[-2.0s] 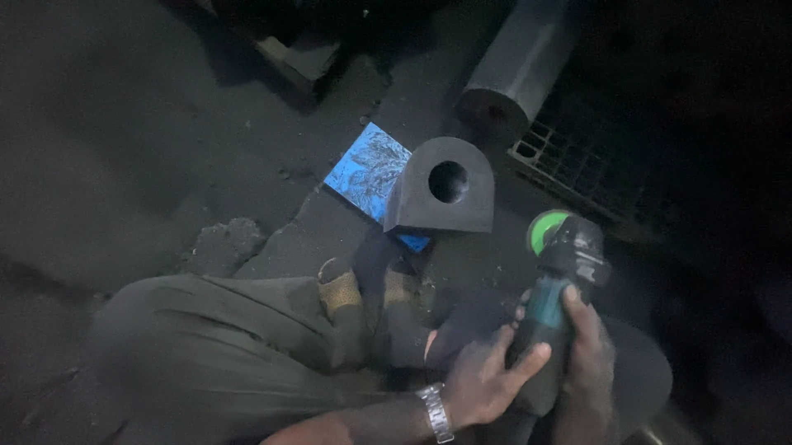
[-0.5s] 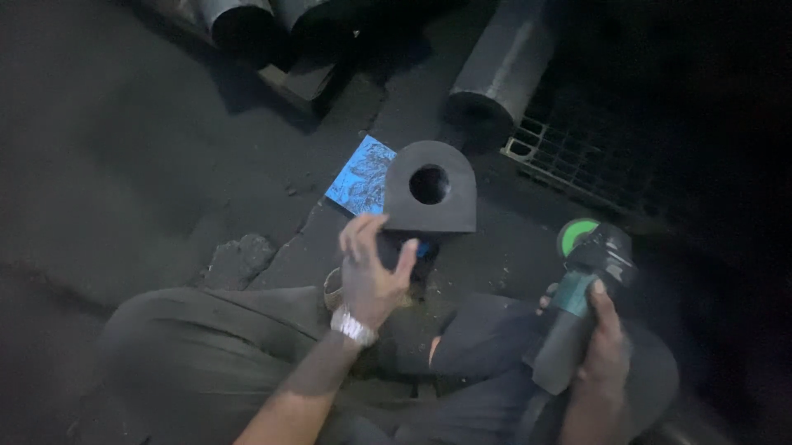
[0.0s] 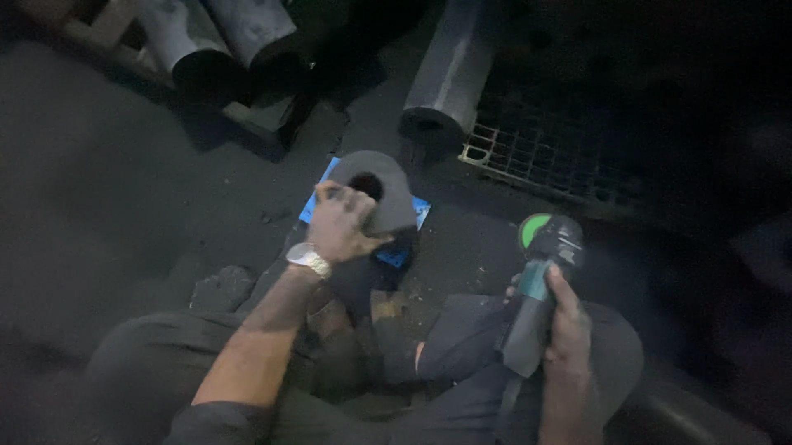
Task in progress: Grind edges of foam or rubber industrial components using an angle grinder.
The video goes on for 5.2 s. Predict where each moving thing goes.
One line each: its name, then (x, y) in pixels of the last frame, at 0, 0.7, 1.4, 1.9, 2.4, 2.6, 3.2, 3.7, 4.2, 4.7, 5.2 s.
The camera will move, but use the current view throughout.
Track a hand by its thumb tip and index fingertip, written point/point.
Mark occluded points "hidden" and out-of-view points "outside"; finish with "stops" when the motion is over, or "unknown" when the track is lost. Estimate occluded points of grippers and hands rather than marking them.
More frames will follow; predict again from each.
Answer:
angle grinder with green disc: (536, 282) (525, 282) (535, 285) (532, 288) (496, 283) (447, 286) (322, 285) (323, 283) (329, 278) (362, 280) (322, 280)
D-shaped black rubber block with bore: (369, 204) (361, 193) (385, 216) (385, 194) (380, 189) stops
blue rectangular turntable plate: (365, 213) (339, 211) (284, 197) stops
left hand: (388, 243)/(375, 207) (411, 194)/(407, 183) (470, 251)/(467, 250) (463, 204)/(454, 209) (318, 242)/(300, 242) (309, 233)/(320, 244) (308, 312)/(333, 307) (309, 309)/(327, 306) (315, 305)/(336, 305) (353, 308)/(356, 317) (315, 305)/(330, 301)
right hand: (552, 271)/(534, 270) (539, 273)/(521, 269) (558, 280)/(533, 264) (552, 284)/(521, 275) (511, 276)/(490, 274) (442, 288)/(438, 279) (306, 285)/(313, 280) (307, 284)/(316, 278) (312, 278)/(318, 276) (350, 274)/(352, 276) (306, 279)/(311, 273)

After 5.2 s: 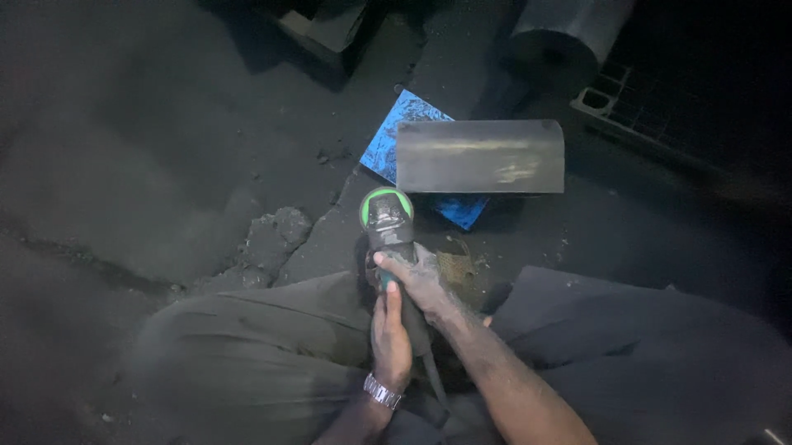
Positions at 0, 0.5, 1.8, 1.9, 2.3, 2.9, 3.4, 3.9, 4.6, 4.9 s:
angle grinder with green disc: (395, 260) (420, 261) (441, 262) (419, 261) (485, 260) (491, 259) (506, 258) (504, 256) (509, 252) (523, 247)
left hand: (388, 287)/(401, 280) (404, 291)/(415, 297) (427, 289)/(433, 293) (413, 290)/(424, 290) (471, 287)/(463, 291) (476, 294)/(470, 272) (497, 280)/(482, 279) (492, 280)/(485, 278) (501, 279)/(487, 277) (502, 271)/(485, 271)
right hand: (380, 259)/(383, 250) (401, 260)/(404, 260) (426, 257)/(424, 256) (406, 258)/(408, 255) (476, 254)/(472, 255) (484, 251)/(479, 252) (503, 248)/(495, 249) (502, 248)/(495, 248) (509, 243)/(500, 245) (531, 237)/(516, 238)

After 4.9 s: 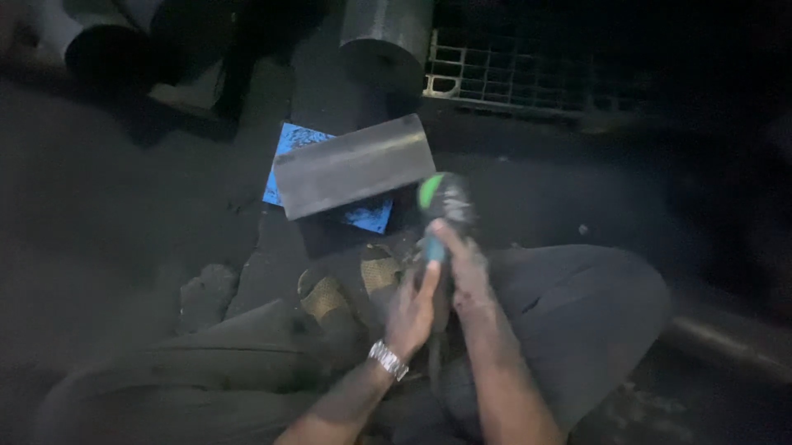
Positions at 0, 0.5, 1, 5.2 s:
angle grinder with green disc: (442, 240) (639, 258) (588, 239) (598, 226)
left hand: (427, 267)/(421, 270) (433, 213)/(422, 212) (518, 350)/(528, 288) unknown
right hand: (440, 229)/(433, 232) (671, 247)/(627, 236) (613, 228)/(571, 230) (632, 210)/(581, 213)

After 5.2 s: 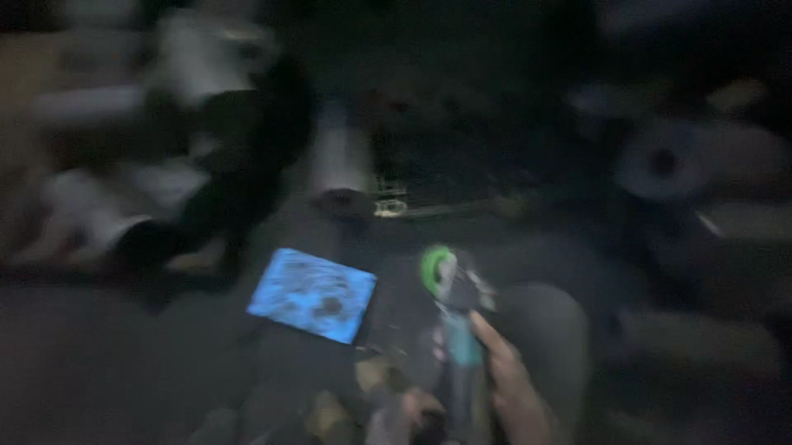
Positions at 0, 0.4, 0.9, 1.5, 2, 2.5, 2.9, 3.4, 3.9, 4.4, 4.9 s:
angle grinder with green disc: (460, 331) (623, 361) (532, 362) (241, 307) (223, 344) (220, 340) (248, 363) (204, 413) (185, 417) stops
D-shaped black rubber block with bore: (693, 346) (693, 346) (693, 346) (677, 356) (671, 370) (664, 365) (577, 296) (553, 240) (377, 266) (290, 288) (285, 294)
right hand: (478, 312)/(448, 321) (661, 352)/(604, 334) (633, 388)/(591, 361) (756, 343)/outside (765, 413)/outside (715, 390)/(748, 411) (547, 309)/(576, 300) (543, 251)/(553, 240) (416, 255)/(381, 251) (272, 313)/(290, 277) (331, 324)/(304, 279)

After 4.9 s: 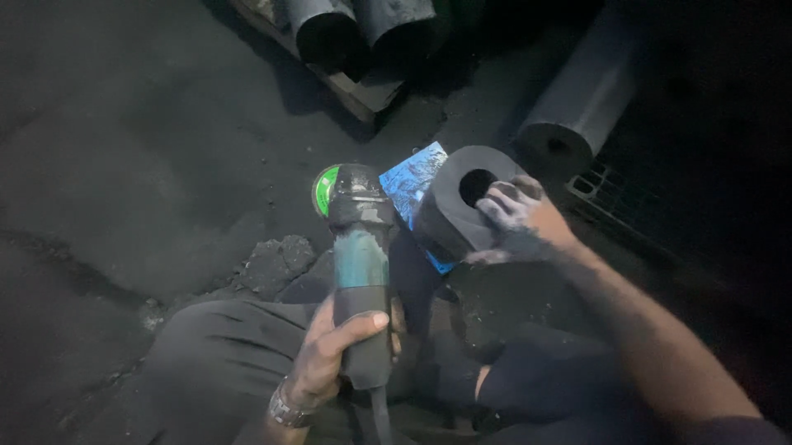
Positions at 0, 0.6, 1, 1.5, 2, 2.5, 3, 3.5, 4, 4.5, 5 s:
angle grinder with green disc: (360, 262) (363, 264) (375, 270) (549, 322) (595, 319) (579, 306) (539, 302) (513, 288) (507, 286) (520, 292) (524, 298)
D-shaped black rubber block with bore: (468, 204) (488, 200) (482, 193) stops
left hand: (375, 314)/(387, 306) (378, 315)/(385, 303) (390, 327)/(391, 307) (546, 408)/(513, 339) (528, 422)/(528, 355) (552, 411)/(558, 379) (545, 356)/(546, 358) (523, 336)/(530, 337) (514, 330)/(528, 330) (521, 340)/(533, 344) (524, 342)/(536, 347)
right hand: (478, 262)/(481, 200) (444, 223)/(491, 197) (512, 253)/(512, 239) (547, 340)/(501, 305) (605, 340)/(570, 299) (604, 318)/(560, 295) (552, 296)/(516, 296) (526, 277)/(497, 282) (511, 272)/(489, 282) (522, 280)/(502, 283) (526, 284)/(507, 285)

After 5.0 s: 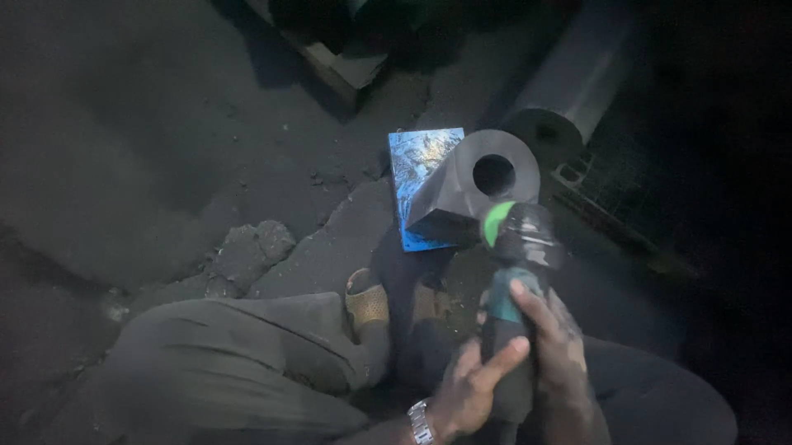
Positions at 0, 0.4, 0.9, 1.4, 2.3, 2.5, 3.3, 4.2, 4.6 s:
angle grinder with green disc: (515, 297) (496, 280) (487, 273) (522, 289) (592, 329) (586, 331) (556, 332) (514, 310) (510, 311)
left hand: (516, 342)/(524, 344) (500, 327)/(514, 327) (492, 321)/(508, 324) (527, 335)/(537, 337) (504, 238)/(482, 183) (463, 246)/(473, 187) (477, 250)/(495, 200) (511, 353)/(525, 346) (508, 358)/(521, 339)
right hand: (519, 283)/(498, 282) (503, 271)/(481, 269) (495, 267)/(476, 266) (536, 282)/(516, 279) (620, 333)/(573, 314) (615, 336)/(567, 310) (581, 328)/(535, 311) (528, 301)/(502, 305) (520, 303)/(496, 307)

